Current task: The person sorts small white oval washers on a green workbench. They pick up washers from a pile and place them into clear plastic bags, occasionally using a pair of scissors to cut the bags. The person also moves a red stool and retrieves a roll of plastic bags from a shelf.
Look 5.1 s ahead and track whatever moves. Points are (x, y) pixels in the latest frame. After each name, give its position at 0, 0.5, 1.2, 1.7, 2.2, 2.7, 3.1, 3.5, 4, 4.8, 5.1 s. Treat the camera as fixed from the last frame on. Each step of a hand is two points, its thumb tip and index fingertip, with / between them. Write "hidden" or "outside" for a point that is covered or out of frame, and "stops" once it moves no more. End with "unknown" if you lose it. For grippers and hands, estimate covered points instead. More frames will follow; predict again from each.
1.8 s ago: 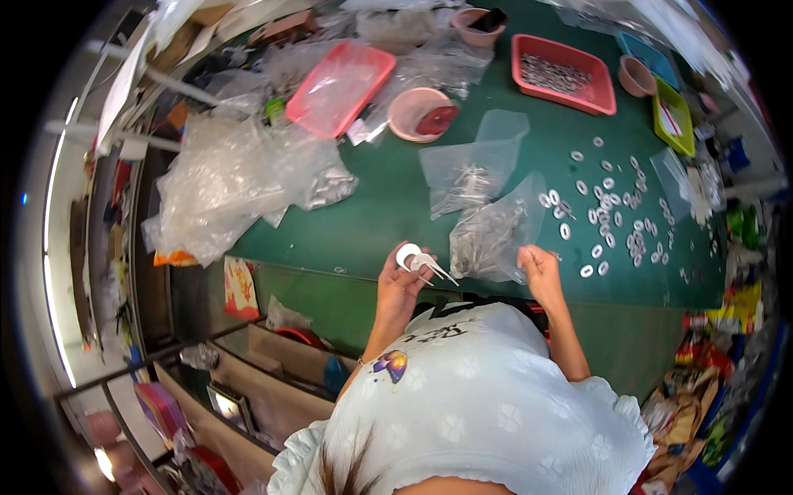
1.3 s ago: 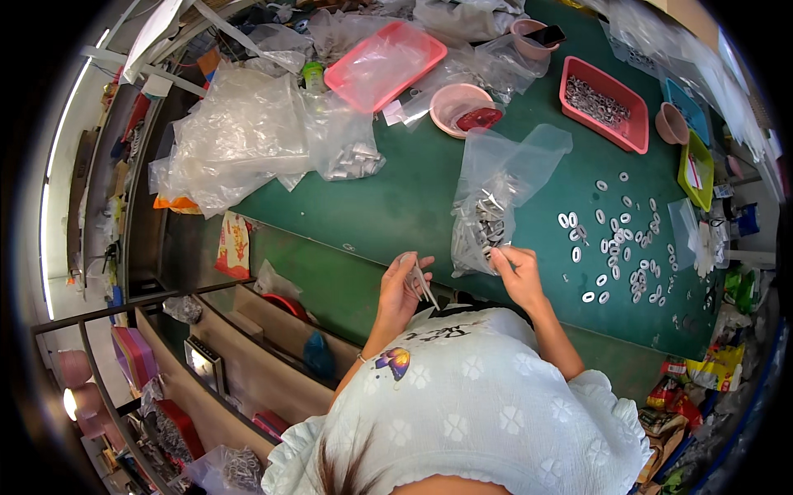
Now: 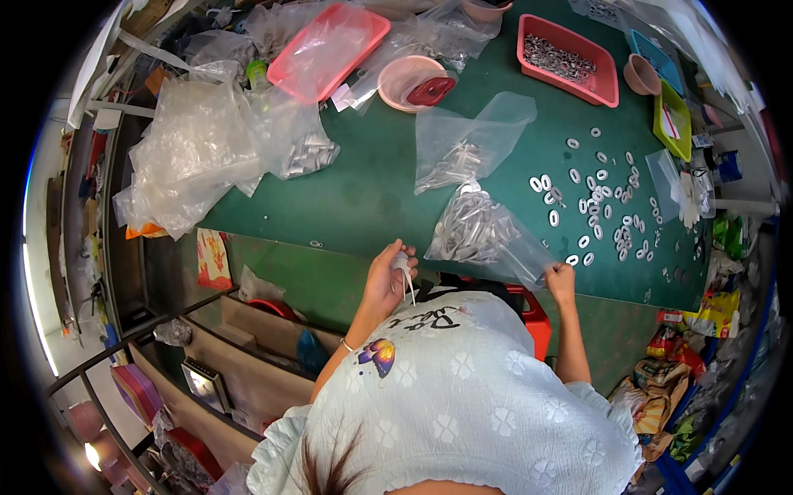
clear plastic bag of mixed metal parts: (483, 233) (478, 235) (475, 234) (477, 233) (460, 232) (453, 233) (454, 235) (457, 244) (474, 245) stops
clear plastic bag of straight metal pieces: (465, 146) (465, 146) (465, 146) (465, 146) (465, 146) (465, 146) (465, 146) (465, 146) (465, 146) (477, 134) (463, 144)
bunch of white curved metal pieces: (401, 266) (400, 276) (404, 283) (411, 280) (410, 278) (398, 286) (395, 289) (389, 298) (403, 286) hidden hidden
handful of straight metal pieces: hidden hidden hidden hidden hidden hidden (479, 236) (504, 251) (549, 279) (545, 113) (528, 110)
left hand: (396, 242)/(402, 249) (396, 253)/(402, 258) (399, 260)/(405, 265) (407, 256)/(412, 261) (406, 255)/(411, 260) (394, 263)/(399, 268) (391, 267)/(395, 271) (387, 274)/(390, 279) (402, 262)/(407, 263) (465, 126)/(462, 100) (467, 150)/(470, 144)
right hand: (548, 266)/(549, 278) (539, 249)/(535, 249) (481, 237)/(513, 211) (469, 250)/(512, 219) (447, 242)/(485, 202) (457, 242)/(481, 208) (475, 246)/(483, 219) (491, 249)/(500, 230) (539, 282)/(543, 262) (552, 112)/(530, 94) (533, 109)/(512, 94)

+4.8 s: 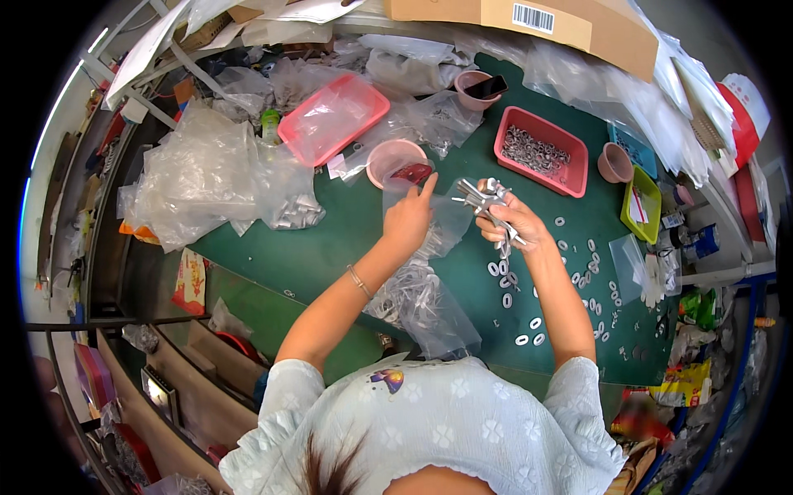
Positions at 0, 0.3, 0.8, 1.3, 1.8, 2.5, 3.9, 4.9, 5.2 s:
clear plastic bag of straight metal pieces: (440, 220) (425, 228) (423, 235) (413, 246) (418, 240) (416, 238) (418, 226) stops
handful of straight metal pieces: (491, 208) (478, 204) (451, 241) (455, 249) (448, 237) (446, 258) hidden hidden hidden
left hand: (430, 212)/(430, 188) (426, 234)/(429, 229) (422, 278)/(425, 273) (434, 284)/(438, 278) (430, 274)/(426, 273) (425, 270)/(422, 268) (431, 354)/(444, 333) (427, 358)/(436, 348) (426, 360)/(437, 349)
right hand: (495, 207)/(482, 191) (481, 204)/(467, 190) (452, 255)/(440, 242) (441, 259)/(440, 244) (461, 250)/(445, 237) (425, 245)/(424, 242) (421, 325)/(434, 301) (417, 330)/(440, 309) (408, 329)/(436, 314)

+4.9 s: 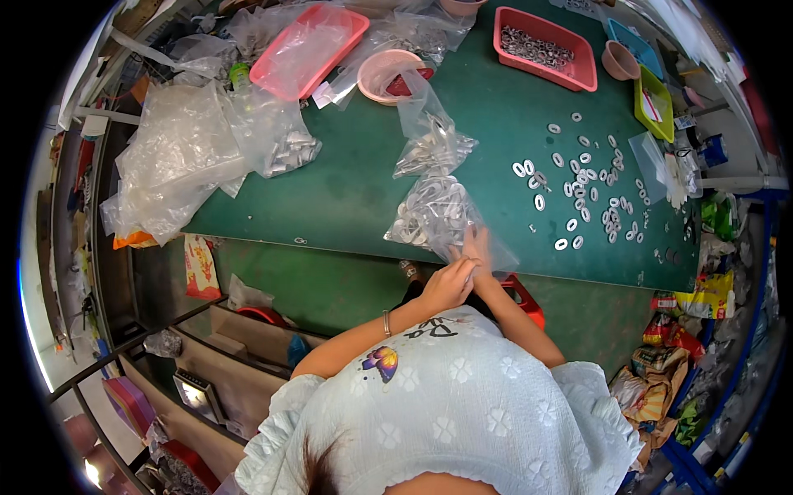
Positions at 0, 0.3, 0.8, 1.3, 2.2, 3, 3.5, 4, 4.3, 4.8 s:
left hand: (470, 276)/(479, 263) (469, 280)/(479, 265) (472, 280)/(484, 264) (472, 277)/(484, 262) (475, 277)/(485, 263) (479, 257)/(486, 240) (481, 254)/(489, 239) (474, 265)/(485, 254) (475, 265)/(485, 254) (472, 252)/(480, 241)
right hand: (449, 250)/(469, 223) (439, 250)/(466, 228) (438, 252)/(462, 230) (452, 256)/(462, 234) (470, 251)/(471, 236) (490, 234)/(487, 231) (475, 227)/(476, 232) (469, 229)/(469, 218) (469, 225)/(469, 217) (473, 248)/(474, 236)

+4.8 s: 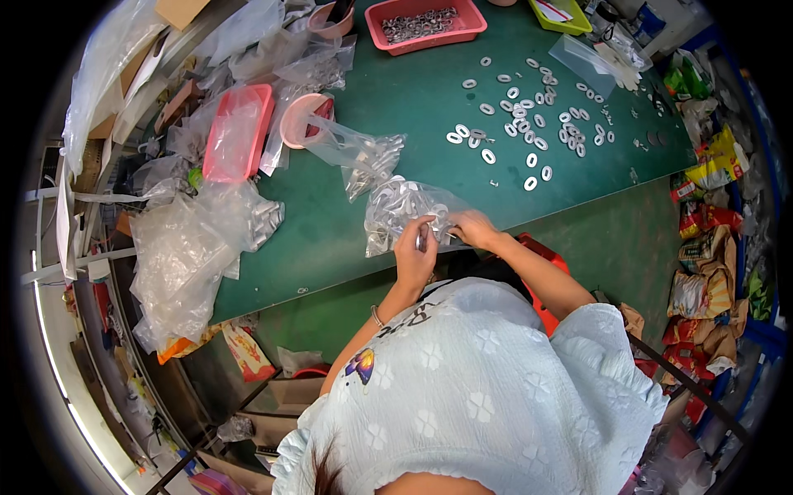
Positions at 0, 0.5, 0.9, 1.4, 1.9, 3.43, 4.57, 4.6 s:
bunch of white curved metal pieces: (420, 240) (419, 241) (421, 244) (421, 237) (419, 237) hidden (313, 171) (312, 171)
small handful of straight metal pieces: hidden hidden hidden (464, 230) (481, 226) hidden hidden hidden
left hand: (432, 233)/(432, 219) (431, 233)/(431, 222) (432, 234)/(433, 223) (432, 229)/(433, 219) (433, 231)/(434, 219) (329, 184)/(326, 190) (321, 163)/(320, 163) (320, 161)/(319, 161)
right hand: (449, 229)/(445, 218) (451, 231)/(440, 221) (450, 231)/(446, 221) (449, 223)/(442, 223) (476, 227)/(455, 214) (366, 128)/(363, 132) (348, 150)/(343, 148) (347, 147)/(342, 145)

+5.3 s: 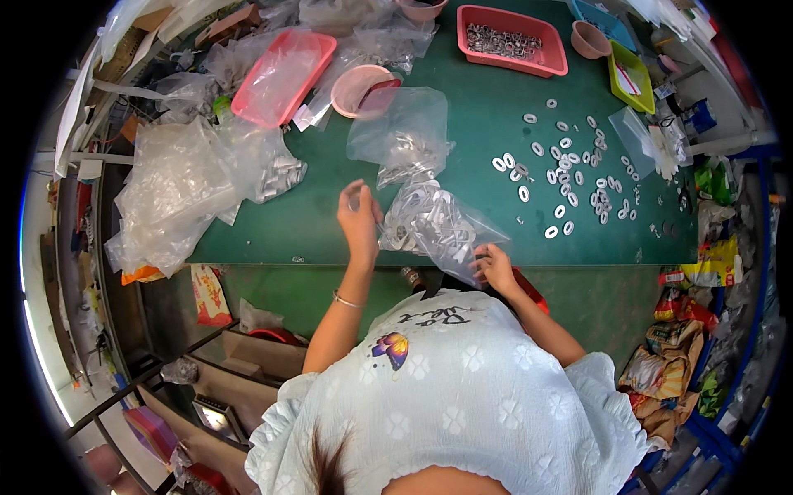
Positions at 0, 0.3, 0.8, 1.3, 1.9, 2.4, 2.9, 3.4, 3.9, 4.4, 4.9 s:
bunch of white curved metal pieces: (356, 202) (370, 266) (370, 282) (371, 285) stops
left hand: (366, 187)/(365, 182) (375, 246)/(373, 241) (373, 266)/(373, 261) (375, 269)/(374, 263) (380, 270)/(380, 264) stops
right hand: (478, 260)/(474, 255) (454, 261)/(448, 245) (468, 262)/(452, 244) (458, 249)/(453, 232) (457, 239)/(456, 232) (470, 226)/(475, 217) (490, 231)/(498, 223) (460, 244)/(473, 236) (440, 237)/(448, 225) (437, 239)/(447, 229) (424, 233)/(436, 222)

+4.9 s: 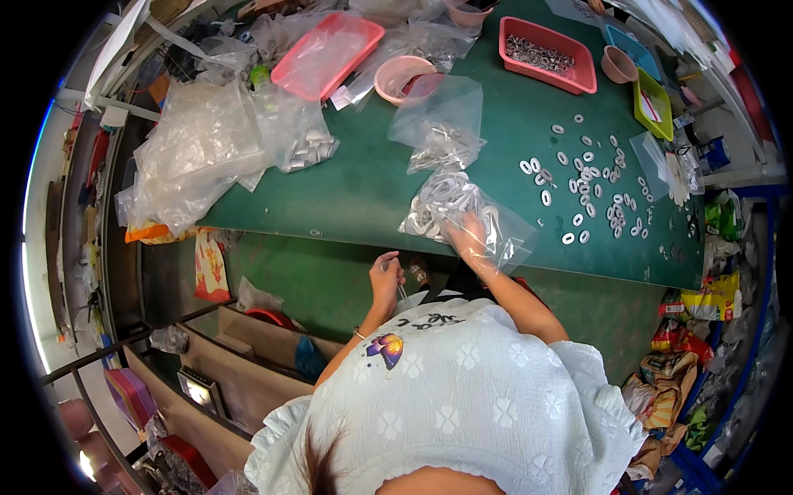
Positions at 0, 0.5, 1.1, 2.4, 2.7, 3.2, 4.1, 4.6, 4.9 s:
bunch of white curved metal pieces: (392, 272) (391, 271) (390, 269) (401, 264) (401, 264) (406, 264) (406, 273) stops
left hand: (397, 259)/(396, 253) (399, 258)/(397, 251) (398, 256)/(396, 250) (405, 249)/(404, 245) (406, 249)/(405, 245) (413, 250)/(412, 246) (413, 259)/(413, 252) stops
right hand: (448, 223)/(460, 214) (482, 200)/(476, 203) (474, 200)/(480, 203) (464, 123)/(456, 123) (459, 115)/(447, 112) (515, 261)/(502, 254) (471, 239)/(469, 233) (465, 245)/(467, 231) (461, 243)/(465, 235)

